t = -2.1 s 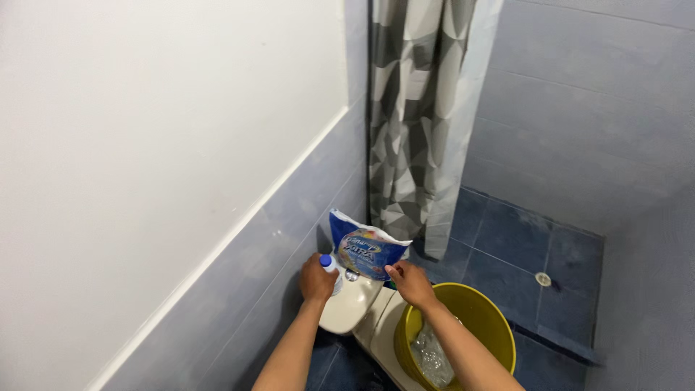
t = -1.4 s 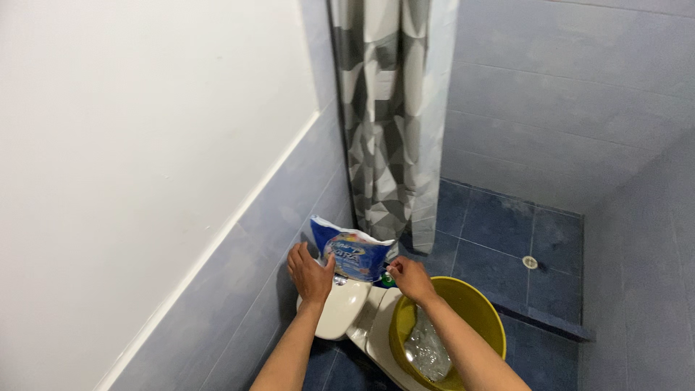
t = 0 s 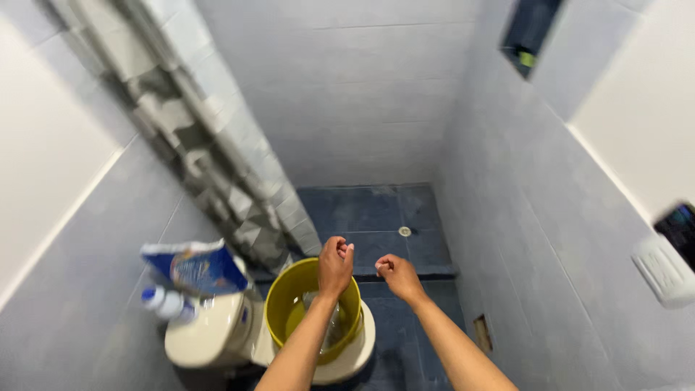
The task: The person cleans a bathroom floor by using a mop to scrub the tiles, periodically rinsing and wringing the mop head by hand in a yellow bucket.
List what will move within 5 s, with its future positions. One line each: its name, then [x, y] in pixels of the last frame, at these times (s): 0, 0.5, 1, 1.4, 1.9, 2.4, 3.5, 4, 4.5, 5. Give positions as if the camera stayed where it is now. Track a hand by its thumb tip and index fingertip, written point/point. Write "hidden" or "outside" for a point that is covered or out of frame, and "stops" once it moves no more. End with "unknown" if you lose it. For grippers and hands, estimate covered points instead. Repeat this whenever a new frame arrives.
left hand: [351, 245]/[344, 243] [343, 300]/[335, 299] [355, 354]/[348, 354] outside outside outside outside outside outside unknown
right hand: [379, 265]/[377, 266] [372, 297]/[372, 298] [380, 336]/[377, 335] [442, 386]/[438, 384] outside outside outside outside outside outside

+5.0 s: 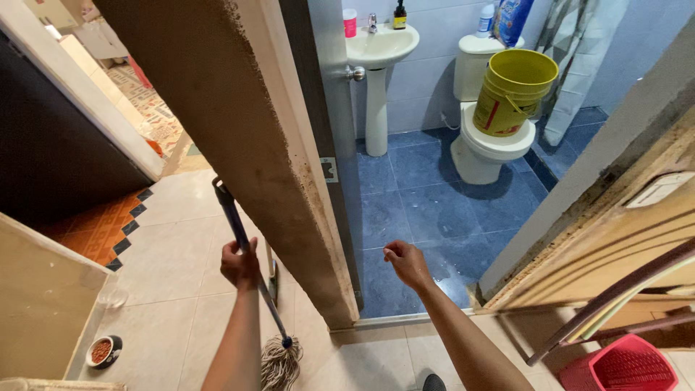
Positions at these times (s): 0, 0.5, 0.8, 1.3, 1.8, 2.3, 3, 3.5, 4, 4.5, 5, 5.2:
string mop with blue handle: [258, 280] [301, 297] [375, 239] [446, 249] [504, 218] [510, 222] [527, 191] [523, 202] [511, 140] [514, 112] [554, 97] [562, 98]
left hand: [255, 240]/[232, 242] [322, 270]/[314, 276] [376, 244]/[370, 262] [514, 172]/[490, 195] [574, 167]/[545, 183] [596, 169]/[554, 184] [625, 115]/[580, 148] [611, 108]/[574, 130] [572, 33]/[554, 70] [582, 14]/[560, 41] [648, 5]/[611, 28] [660, 5]/[635, 25]
right hand: [386, 249]/[386, 251] [404, 252]/[404, 253] [417, 265]/[415, 263] [404, 279]/[398, 268] [465, 221]/[477, 221] [474, 218]/[479, 219] [484, 191]/[488, 181] [487, 218]/[487, 218] [478, 176]/[482, 181] [491, 164]/[489, 165] [545, 126]/[546, 139] [557, 127]/[560, 137]

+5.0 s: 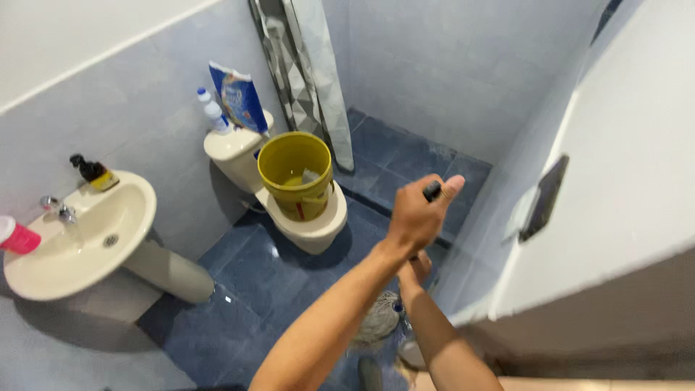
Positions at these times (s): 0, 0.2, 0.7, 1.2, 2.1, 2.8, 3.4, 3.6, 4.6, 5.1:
string mop with blue handle: [407, 272] [409, 254] [406, 218] [401, 202] [408, 188] [414, 192] [391, 191] [388, 196] [390, 194] [395, 210]
left hand: [461, 179]/[434, 212] [463, 160]/[446, 182] [457, 152]/[434, 169] [451, 118]/[413, 143] [458, 129]/[427, 151] [458, 147]/[432, 156] [405, 170]/[390, 173] [409, 174]/[397, 180] [424, 142]/[399, 159] [427, 147]/[406, 167]
right hand: [390, 244]/[398, 250] [397, 228]/[405, 233] [400, 233]/[408, 233] [418, 197]/[424, 202] [411, 174]/[427, 168] [429, 183]/[433, 178] [396, 185]/[396, 175] [386, 184]/[394, 177] [394, 192]/[397, 188] [409, 210]/[408, 212]

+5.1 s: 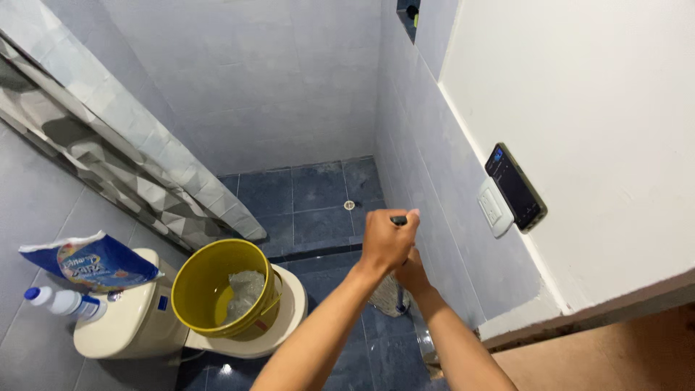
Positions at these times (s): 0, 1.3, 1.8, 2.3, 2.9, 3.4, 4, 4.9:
string mop with blue handle: [397, 272] [399, 242] [397, 234] [393, 253] [379, 249] [377, 198] [352, 156] [289, 123]
left hand: [416, 207]/[409, 238] [421, 177]/[409, 206] [415, 163]/[407, 191] [421, 187]/[408, 209] [405, 177]/[383, 209] [349, 176]/[342, 179] [362, 202]/[350, 186] [304, 109]/[300, 122]
right hand: [388, 253]/[388, 255] [384, 222]/[383, 218] [384, 232]/[386, 240] [374, 257]/[385, 264] [372, 280]/[371, 264] [371, 227]/[367, 228] [348, 168]/[345, 165] [309, 176]/[309, 156]

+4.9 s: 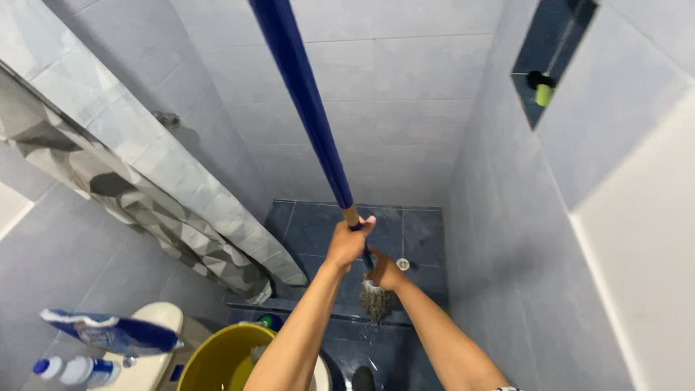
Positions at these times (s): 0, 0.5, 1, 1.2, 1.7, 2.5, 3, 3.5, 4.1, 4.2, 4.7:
string mop with blue handle: [350, 215] [349, 205] [320, 224] [300, 225] [346, 219] [349, 205] [347, 202] [347, 192] [357, 200] [361, 205] [366, 200]
left hand: [372, 219]/[363, 236] [342, 207]/[346, 204] [364, 202]/[369, 206] [355, 197]/[355, 200] [357, 197]/[352, 207] [343, 157]/[368, 162] [349, 143]/[365, 144] [342, 142]/[359, 135] [357, 161]/[366, 167] [369, 166]/[374, 177] [380, 180]/[365, 184]
right hand: [363, 275]/[368, 246] [359, 230]/[357, 226] [348, 210]/[348, 210] [368, 193]/[363, 188] [359, 184]/[356, 199] [355, 167]/[364, 176] [389, 172]/[359, 190] [384, 153]/[354, 152] [407, 147]/[393, 149] [398, 144]/[389, 151] [374, 145]/[392, 140]

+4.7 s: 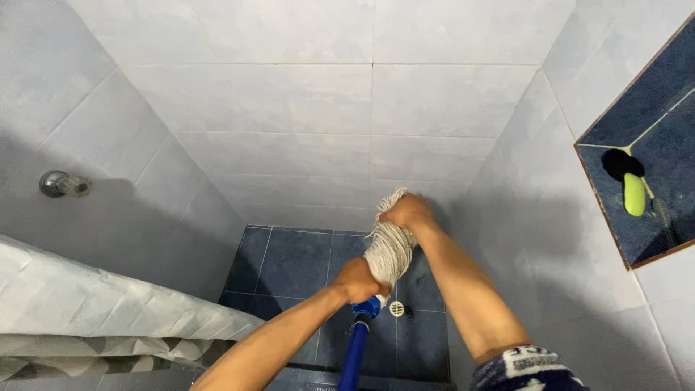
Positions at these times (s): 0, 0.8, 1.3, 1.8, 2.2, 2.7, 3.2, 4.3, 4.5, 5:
string mop with blue handle: [366, 312] [365, 290] [371, 295] [379, 321] [380, 326] [364, 315] [353, 296] [351, 302] [348, 303] [350, 291]
left hand: [388, 292]/[365, 288] [361, 248]/[375, 246] [368, 249]/[387, 253] [381, 269]/[403, 279] [399, 300]/[404, 292] [390, 307]/[378, 283] [382, 285]/[366, 249] [378, 291]/[373, 253] [375, 292]/[373, 252] [388, 267]/[355, 233]
right hand: [376, 220]/[400, 206] [422, 215]/[416, 211] [439, 234]/[425, 221] [455, 219]/[419, 207] [421, 217]/[412, 214] [370, 227]/[384, 214] [387, 216]/[407, 210] [381, 230]/[406, 227] [396, 232]/[408, 236] [411, 221]/[403, 231]

